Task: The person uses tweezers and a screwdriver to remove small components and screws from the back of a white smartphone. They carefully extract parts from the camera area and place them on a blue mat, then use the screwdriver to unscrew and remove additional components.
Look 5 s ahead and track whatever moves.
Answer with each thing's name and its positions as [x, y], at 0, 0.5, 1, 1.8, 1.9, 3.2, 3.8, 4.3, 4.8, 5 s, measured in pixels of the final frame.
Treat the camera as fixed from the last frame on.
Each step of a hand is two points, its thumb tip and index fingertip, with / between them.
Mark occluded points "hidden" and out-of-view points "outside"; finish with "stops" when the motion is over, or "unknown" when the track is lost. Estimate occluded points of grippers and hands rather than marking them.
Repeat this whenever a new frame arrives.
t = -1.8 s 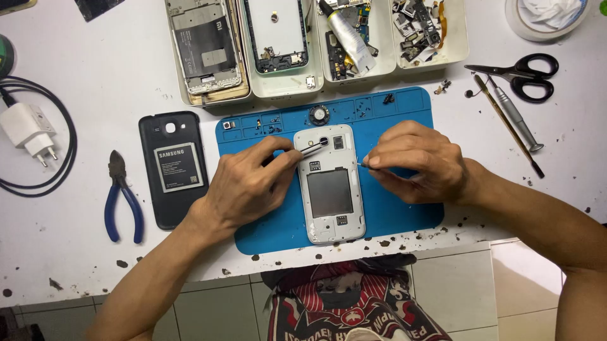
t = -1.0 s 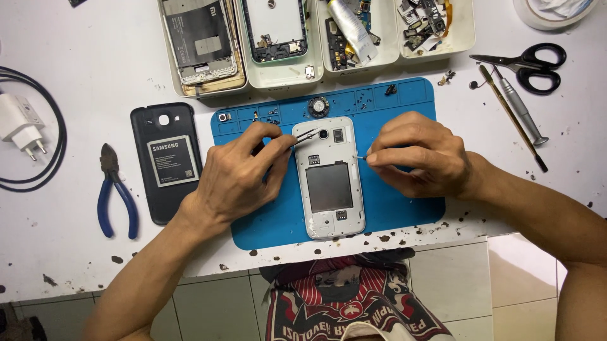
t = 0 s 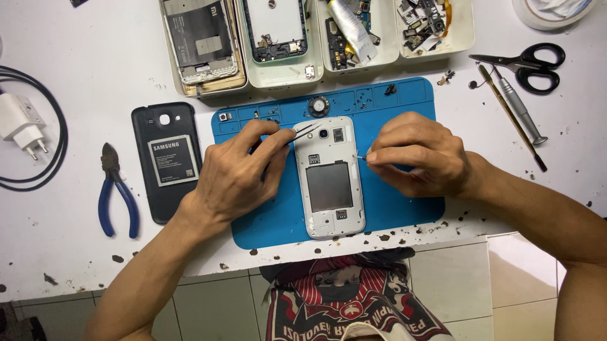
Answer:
dark metal tweezers: [287, 140] [288, 141] [288, 143] [300, 152] stops
left hand: [279, 142]/[292, 137] [281, 142]/[293, 138] [282, 143]/[295, 142] [294, 154]/[306, 148] [294, 155]/[305, 149] [297, 155]/[306, 153] stops
right hand: [369, 160]/[367, 163] [368, 158]/[365, 161] [371, 156]/[368, 161] [377, 151]/[382, 159] [377, 152]/[382, 160] [374, 152]/[375, 164] [373, 153]/[373, 165] stops

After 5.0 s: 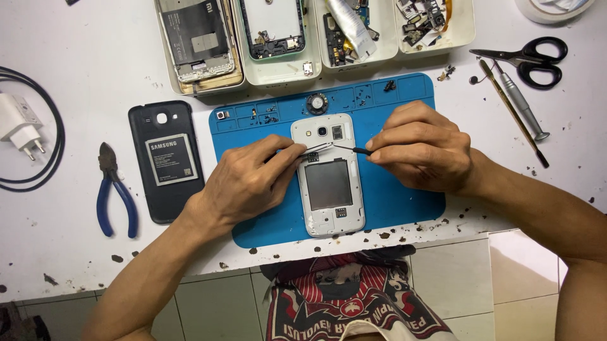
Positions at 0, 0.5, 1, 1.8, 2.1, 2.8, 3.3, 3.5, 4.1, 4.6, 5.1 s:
dark metal tweezers: [301, 153] [293, 145] [276, 134] [252, 120] [245, 121] [232, 124] [220, 126] [221, 127] [220, 132] stops
small black-handled screwdriver: [363, 151] [363, 134] [352, 131] [319, 135] [315, 137] stops
left hand: [296, 153]/[304, 153] [288, 144]/[296, 145] [273, 132]/[280, 132] [250, 119]/[255, 114] [244, 124]/[244, 116] [224, 126]/[223, 120] [213, 130]/[213, 120] stops
right hand: [368, 150]/[368, 160] [370, 135]/[380, 136] [359, 129]/[363, 130] [337, 187]/[318, 150] [349, 203]/[315, 144] stops

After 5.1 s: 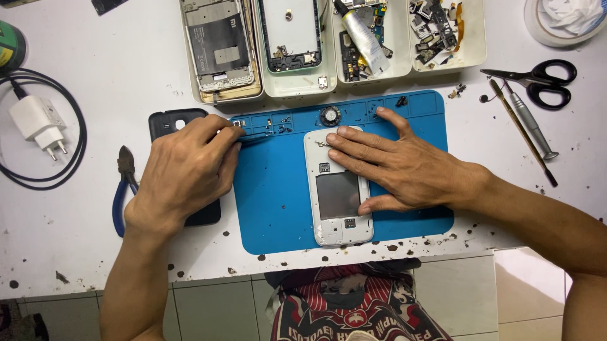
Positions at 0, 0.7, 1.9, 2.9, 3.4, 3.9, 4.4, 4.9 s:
dark metal tweezers: [243, 138] [255, 146] [278, 153] [281, 154] [281, 154] [281, 154] [280, 154] [277, 149]
small black-handled screwdriver: [327, 146] [329, 146] [331, 145] [349, 154] [352, 157] [366, 147] [373, 138] [393, 123]
left hand: [236, 141]/[237, 130] [252, 148]/[255, 138] [264, 162]/[276, 157] [273, 166]/[276, 163] [276, 169]/[276, 165] [277, 167]/[279, 161] [277, 168]/[277, 161] [276, 172]/[274, 157]
right hand: [359, 214]/[330, 154] [358, 212]/[329, 155] [356, 207]/[333, 154] [363, 161]/[353, 157] [361, 160]/[353, 149] [375, 159]/[364, 158] [365, 169]/[367, 156] [379, 158]/[384, 142]

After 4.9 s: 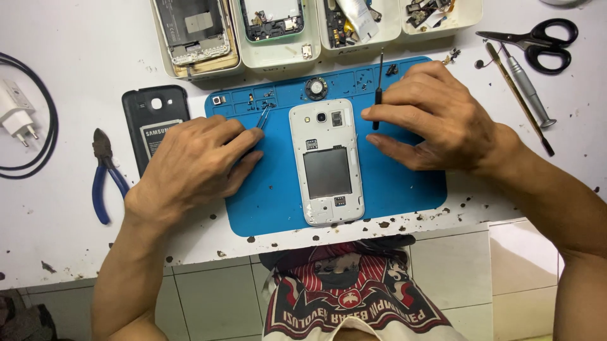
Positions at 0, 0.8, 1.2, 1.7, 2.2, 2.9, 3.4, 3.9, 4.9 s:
white smartphone with back cover off: [326, 163] [326, 163] [325, 164] [339, 178] [337, 173] [328, 170] stops
dark metal tweezers: [259, 127] [244, 154] [244, 154] [244, 154] [244, 154] [244, 154] [244, 154] [244, 154] hidden
small black-handled screwdriver: [378, 93] [434, 140] [438, 141] [452, 133] [382, 98] [338, 87] [335, 89] [333, 93] [352, 90]
left hand: [259, 151]/[256, 136] [300, 167]/[369, 147] [307, 158]/[344, 153] [317, 213]/[334, 153] [338, 253]/[324, 184] [331, 236]/[313, 196] [332, 234]/[313, 197] [327, 231]/[315, 198] [320, 147]/[317, 100]
right hand: [365, 132]/[369, 114] [409, 178]/[421, 141] [412, 178]/[425, 142] [426, 193]/[438, 136] [376, 135]/[368, 97] [338, 144]/[325, 100] [334, 142]/[324, 103] [335, 140]/[321, 107] [362, 93]/[358, 88]

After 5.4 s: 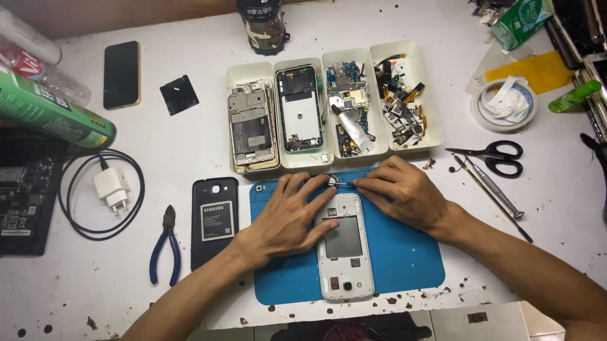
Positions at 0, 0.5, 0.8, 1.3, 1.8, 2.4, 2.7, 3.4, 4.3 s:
small black-handled screwdriver: [356, 185] [356, 185] [356, 186] [355, 184] [353, 185] [354, 185] [354, 186] [352, 184] [379, 185]
right hand: [360, 186]/[356, 183] [365, 189]/[357, 185] [366, 188]/[360, 186] [364, 185]/[359, 184] [363, 186]/[357, 184] [363, 185]/[358, 184] [363, 188]/[359, 187] [361, 187]/[355, 184] [389, 184]/[374, 184]

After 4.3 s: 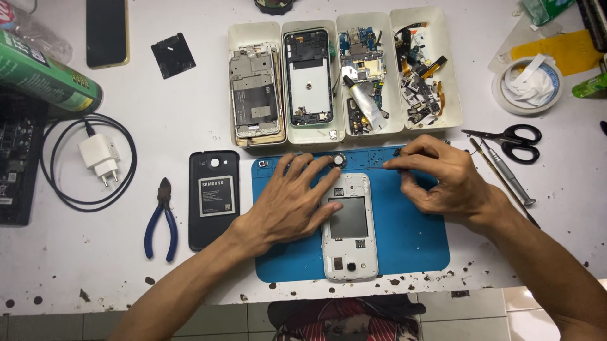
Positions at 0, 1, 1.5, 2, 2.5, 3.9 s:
small black-handled screwdriver: [394, 168] [369, 167] [357, 167] [357, 165] [360, 165] [336, 169]
left hand: [338, 205]/[339, 173] [304, 193]/[322, 183] stops
right hand: [404, 167]/[389, 166] [373, 167]/[365, 155] [350, 164]/[348, 160] [349, 166]/[347, 161] [345, 170]/[345, 165] [338, 174]/[332, 160]

